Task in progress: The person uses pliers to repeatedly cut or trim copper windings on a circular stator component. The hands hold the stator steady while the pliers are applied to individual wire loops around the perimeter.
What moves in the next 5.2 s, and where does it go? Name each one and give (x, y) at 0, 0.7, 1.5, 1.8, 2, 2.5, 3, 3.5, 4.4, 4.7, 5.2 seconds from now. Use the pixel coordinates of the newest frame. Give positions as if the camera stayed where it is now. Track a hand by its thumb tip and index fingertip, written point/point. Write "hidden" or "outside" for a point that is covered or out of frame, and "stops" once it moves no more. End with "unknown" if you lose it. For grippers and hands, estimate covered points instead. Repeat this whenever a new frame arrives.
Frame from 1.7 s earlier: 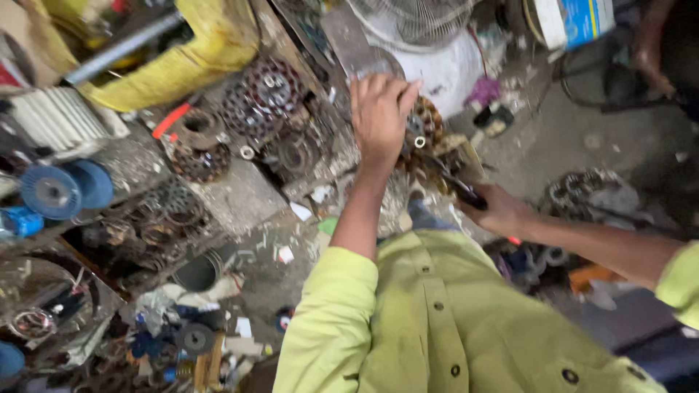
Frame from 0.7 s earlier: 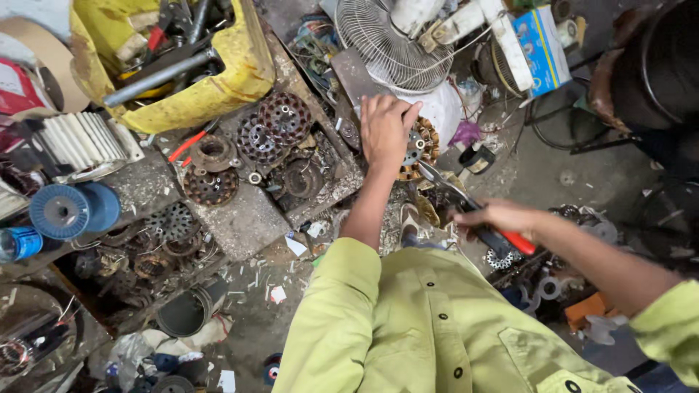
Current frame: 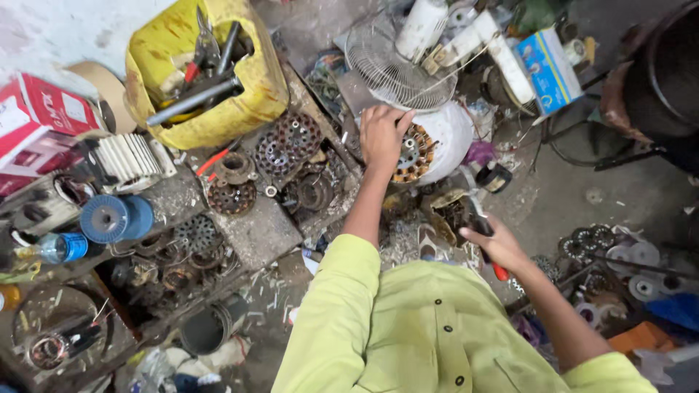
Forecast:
cutting pliers with red and black handles: (479, 225) (462, 240) (470, 239) (530, 284) (545, 322) (564, 269) (541, 240) (535, 254) (480, 256) (448, 227) (465, 218)
round stator with copper windings: (406, 153) (398, 157) (392, 155) (392, 155) (392, 155) (392, 155) (392, 155) (392, 155) (392, 155) (395, 157) (394, 160)
long thin dark metal blade: hidden hidden hidden outside outside (509, 120) (270, 78) (62, 101) (183, 121) stops
left hand: (412, 114)/(403, 116) (400, 117)/(388, 116) (385, 98)/(380, 94) outside outside outside (241, 122)/(234, 112) (118, 87)/(122, 91) (363, 108)/(367, 101) (409, 116)/(401, 113) (406, 126)/(395, 125)
right hand: (463, 231)/(472, 220) (450, 255)/(445, 250) (459, 254)/(462, 251) (523, 273)/(522, 262) (544, 292)/(541, 279) (548, 257)/(539, 270) (515, 228)/(512, 237) (508, 241)/(505, 245) (465, 266)/(468, 262) (436, 240)/(437, 235) (450, 221)/(454, 233)

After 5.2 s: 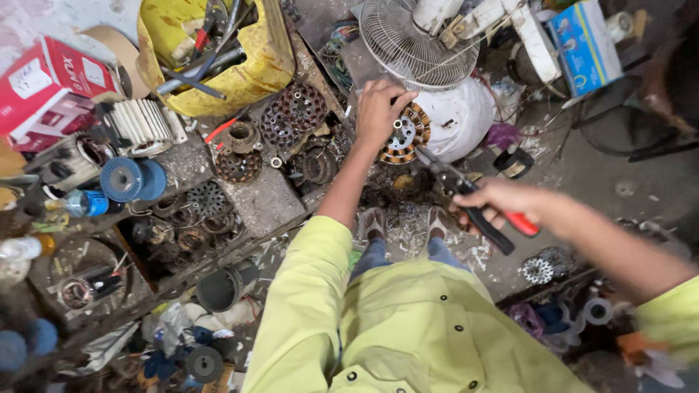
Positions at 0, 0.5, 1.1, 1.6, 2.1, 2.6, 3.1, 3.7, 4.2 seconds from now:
cutting pliers with red and black handles: (472, 196) (484, 191) (479, 196) (471, 200) (465, 198) (463, 189) (434, 181) (536, 233) (471, 218)
left hand: (417, 96)/(406, 95) (420, 98)/(408, 99) (423, 100)/(410, 104) (428, 102)/(416, 106) (431, 99)/(420, 100) (425, 94)/(414, 98) (415, 87)/(404, 89) (406, 92)/(396, 94) (415, 88)/(402, 95)
right hand: (455, 199)/(458, 212) (465, 195)/(466, 203) (469, 214)/(474, 216) (462, 217)/(470, 216) (462, 212)/(468, 194) (453, 204)/(465, 208) (427, 193)/(440, 179) (520, 223)/(516, 230) (461, 228)/(457, 220)

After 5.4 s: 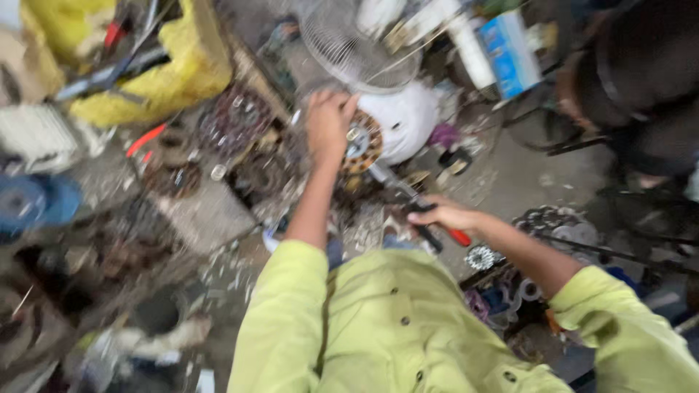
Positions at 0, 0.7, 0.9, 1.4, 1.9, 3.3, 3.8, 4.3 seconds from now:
cutting pliers with red and black handles: (417, 203) (409, 202) (416, 204) (415, 200) (395, 192) (477, 236) (452, 216) (401, 223)
round stator with copper windings: (353, 141) (352, 144) (355, 144) (347, 143) (346, 135) (341, 125) (341, 135) (345, 138)
left hand: (359, 99)/(350, 102) (355, 100)/(344, 105) (355, 100)/(344, 107) (350, 95)/(342, 97) (350, 92)/(340, 99) (342, 84)/(333, 90) (344, 90)/(330, 85) (352, 97)/(343, 96)
right hand: (408, 220)/(410, 218) (405, 221)/(408, 217) (410, 221)/(412, 216) (400, 214)/(402, 207) (391, 208)/(403, 188) (463, 224)/(459, 222) (439, 226)/(437, 219) (393, 234)/(394, 239)

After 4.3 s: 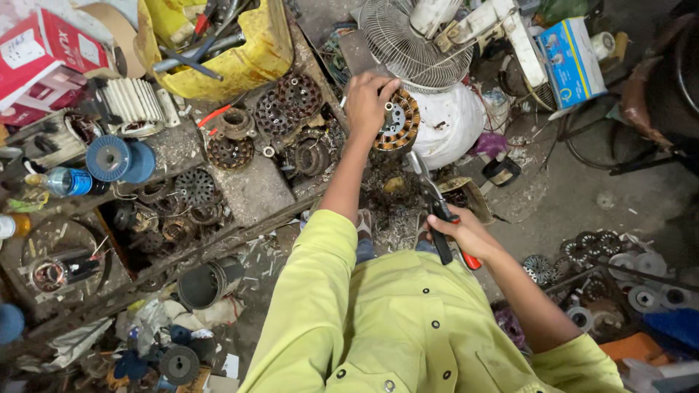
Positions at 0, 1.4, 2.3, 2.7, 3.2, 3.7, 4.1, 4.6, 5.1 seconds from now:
cutting pliers with red and black handles: (438, 207) (449, 198) (447, 196) (436, 187) (444, 183) (436, 179) (510, 219) (469, 201) (458, 176)
right hand: (429, 217)/(429, 224) (434, 209)/(442, 212) (432, 209)/(434, 210) (426, 197)/(436, 192) (432, 191)/(443, 185) (429, 200)/(430, 182) (491, 219)/(489, 216) (461, 223)/(459, 209) (454, 189)/(460, 194)

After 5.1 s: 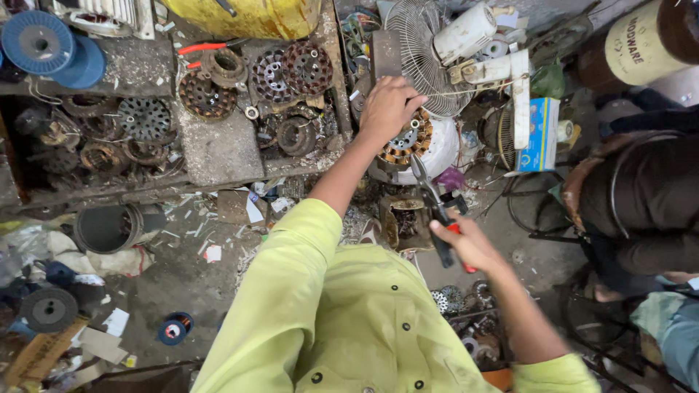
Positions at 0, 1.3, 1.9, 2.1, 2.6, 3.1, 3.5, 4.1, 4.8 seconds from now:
cutting pliers with red and black handles: (438, 213) (449, 216) (451, 221) (449, 220) (436, 225) (449, 249) (409, 239) (411, 230) (407, 230)
round stator with copper windings: (403, 134) (403, 144) (405, 150) (407, 149) (405, 143) (396, 140) (394, 140) (393, 143) (397, 149)
left hand: (426, 99)/(415, 99) (425, 108)/(417, 108) (428, 109)/(421, 111) (428, 111)/(421, 114) (426, 108)/(419, 108) (402, 102)/(394, 101) (414, 109)/(406, 104) (415, 111)/(404, 109) (415, 117)/(408, 116)
right hand: (431, 224)/(432, 229) (436, 227)/(439, 230) (436, 231)/(436, 229) (438, 231)/(443, 231) (421, 235)/(429, 229) (432, 261)/(433, 249) (394, 245)/(390, 247) (400, 237)/(391, 232) (395, 241)/(397, 235)

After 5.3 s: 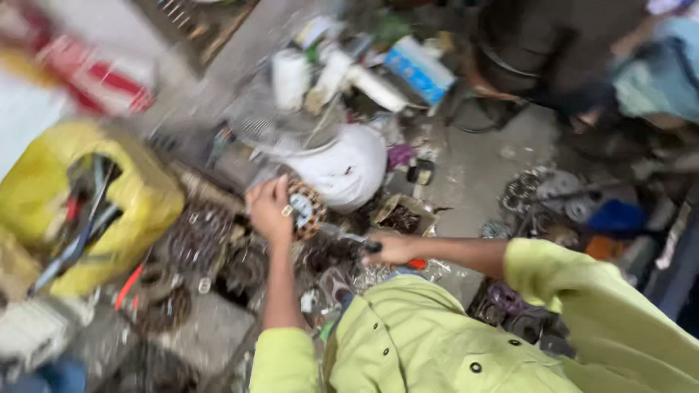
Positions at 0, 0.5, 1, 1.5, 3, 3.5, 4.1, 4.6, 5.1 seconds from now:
cutting pliers with red and black handles: (371, 247) (368, 251) (384, 249) (371, 243) (392, 235) (380, 228) (389, 215) (393, 221) (396, 215)
round stator with copper windings: (295, 210) (299, 213) (308, 214) (306, 206) (300, 203) (302, 205) (304, 206) (311, 207) (309, 203)
left hand: (283, 179)/(279, 179) (289, 180)/(284, 183) (296, 186)/(291, 186) (295, 174)/(291, 175) (289, 171)/(284, 174) (290, 172)/(286, 176) (292, 173)/(286, 175) (298, 175)/(296, 177) (298, 170)/(295, 170)
right hand: (365, 262)/(372, 256) (365, 266)/(370, 259) (378, 265)/(385, 257) (369, 260)/(372, 248) (391, 256)/(386, 251) (374, 246)/(385, 247) (382, 231)/(394, 239) (392, 240)/(398, 237) (391, 235)/(399, 232)

